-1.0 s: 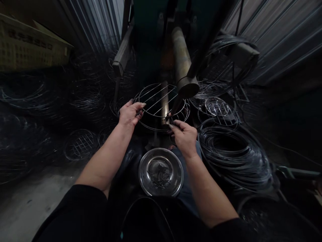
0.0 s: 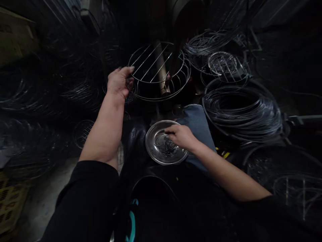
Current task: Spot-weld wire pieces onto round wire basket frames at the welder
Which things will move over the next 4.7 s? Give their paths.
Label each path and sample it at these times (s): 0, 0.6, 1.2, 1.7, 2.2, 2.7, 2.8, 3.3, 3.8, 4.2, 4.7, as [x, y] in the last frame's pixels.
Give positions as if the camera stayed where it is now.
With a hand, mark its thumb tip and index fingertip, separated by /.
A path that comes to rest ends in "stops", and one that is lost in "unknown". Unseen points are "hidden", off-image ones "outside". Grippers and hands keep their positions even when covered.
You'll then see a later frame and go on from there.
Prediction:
round wire basket frame: [159, 71] [148, 82] [148, 82] [146, 82] [153, 76] [155, 72] [155, 72] [154, 73] [157, 73] [156, 75] [152, 78]
short wire piece: hidden hidden [169, 118] [159, 97] [167, 92] [168, 88] [168, 87] [167, 86] [167, 91] hidden hidden
left hand: [134, 65]/[126, 67] [124, 86]/[118, 86] [124, 77]/[119, 81] [123, 82]/[115, 81] [130, 78]/[121, 73] [132, 74]/[123, 70] stops
right hand: [170, 133]/[163, 131] [171, 144]/[167, 144] [169, 116]/[168, 113] [160, 97]/[160, 96] [168, 92]/[168, 92] [170, 89]/[171, 89] [170, 87]/[171, 87] [169, 87]/[168, 87] [168, 89]/[168, 90] [166, 142]/[163, 141] [171, 143]/[170, 143]

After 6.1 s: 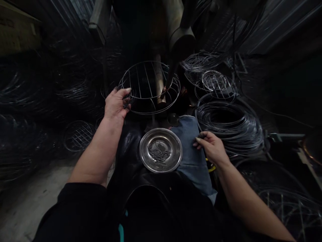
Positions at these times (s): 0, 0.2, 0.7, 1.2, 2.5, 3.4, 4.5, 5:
round wire basket frame: [149, 87] [151, 87] [150, 87] [150, 88] [157, 81] [158, 83] [158, 84] [151, 85]
short wire piece: hidden hidden hidden [161, 102] [166, 99] [166, 97] hidden hidden
left hand: [131, 89]/[122, 86] [132, 89]/[122, 84] [131, 89]/[123, 87] [130, 89]/[121, 86] [136, 83]/[126, 76] [137, 82]/[129, 77] [136, 72]/[131, 69] [133, 88]/[124, 83]
right hand: [197, 138]/[200, 136] [194, 139]/[200, 136] [193, 137]/[197, 137] [162, 102]/[161, 102] [167, 100]/[167, 100] [168, 96]/[166, 97] [177, 123]/[177, 120] [165, 106]/[164, 103]

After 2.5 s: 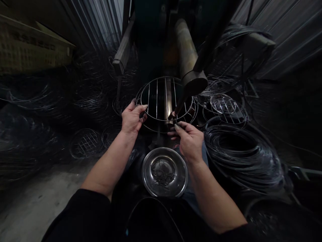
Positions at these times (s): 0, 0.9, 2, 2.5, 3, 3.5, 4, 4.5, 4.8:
round wire basket frame: [167, 105] [167, 107] [167, 106] [160, 108] [164, 109] [166, 105] stops
left hand: [147, 106]/[139, 98] [148, 104]/[141, 98] [148, 95]/[143, 91] [144, 110]/[136, 104] [150, 114]/[139, 107] [152, 110]/[141, 103] [152, 107]/[141, 100] stops
right hand: [175, 125]/[175, 124] [176, 121]/[174, 121] [184, 148]/[184, 144] [174, 133]/[173, 129] [168, 130]/[167, 128] [174, 124]/[173, 124] [173, 119]/[173, 120] [173, 127]/[172, 122] [173, 126]/[172, 122]

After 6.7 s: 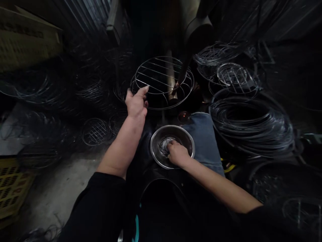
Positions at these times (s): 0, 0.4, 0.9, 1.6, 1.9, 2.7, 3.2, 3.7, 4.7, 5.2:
round wire basket frame: [163, 83] [160, 86] [161, 85] [160, 83] [164, 83] [169, 79] [170, 78] [170, 77] [164, 80] [166, 79]
short wire piece: hidden hidden hidden [170, 95] [175, 98] [176, 92] [176, 96] [176, 95] hidden hidden
left hand: [149, 86]/[133, 84] [140, 82]/[127, 83] [142, 84]/[131, 81] [142, 85]/[133, 86] [147, 83]/[139, 83] [148, 78]/[140, 76] [148, 77]/[139, 76] [148, 77]/[140, 76] [146, 81]/[136, 79] [146, 78]/[138, 78]
right hand: [171, 153]/[168, 150] [174, 151]/[168, 150] [179, 135]/[177, 134] [171, 94]/[170, 94] [176, 98]/[177, 98] [179, 91]/[180, 92] [178, 97]/[176, 96] [177, 96]/[174, 96] [178, 97]/[178, 95] [178, 96]/[178, 95]

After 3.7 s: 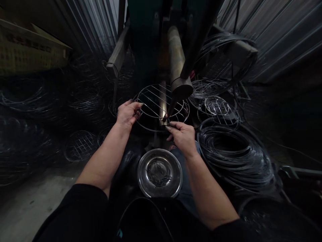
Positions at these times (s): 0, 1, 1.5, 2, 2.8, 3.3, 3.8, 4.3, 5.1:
round wire basket frame: [162, 108] [156, 110] [158, 109] [153, 114] [148, 118] stops
right hand: [167, 127]/[165, 125] [167, 128]/[168, 126] [168, 127]/[168, 125] [176, 128]/[176, 122] [155, 183]/[153, 182] [173, 177]/[172, 174] [198, 174]/[193, 175] [196, 164]/[200, 162] [159, 136]/[161, 133]

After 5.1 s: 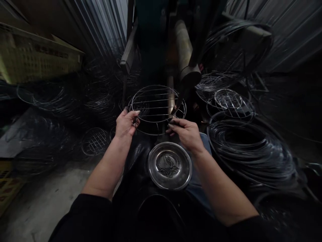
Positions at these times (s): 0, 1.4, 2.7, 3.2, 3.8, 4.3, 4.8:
round wire basket frame: [157, 110] [168, 101] [169, 102] [167, 101] [169, 101] [169, 101] [172, 102]
left hand: [140, 112]/[133, 108] [149, 103]/[143, 96] [149, 100]/[143, 96] [149, 99]/[142, 97] [150, 98]/[143, 96] [150, 97]/[145, 93] [152, 99]/[146, 92]
right hand: [169, 124]/[170, 122] [177, 119]/[178, 118] [187, 118]/[190, 116] [177, 128]/[181, 128] [177, 120]/[176, 124] [175, 120]/[175, 123] [179, 130]/[182, 123]

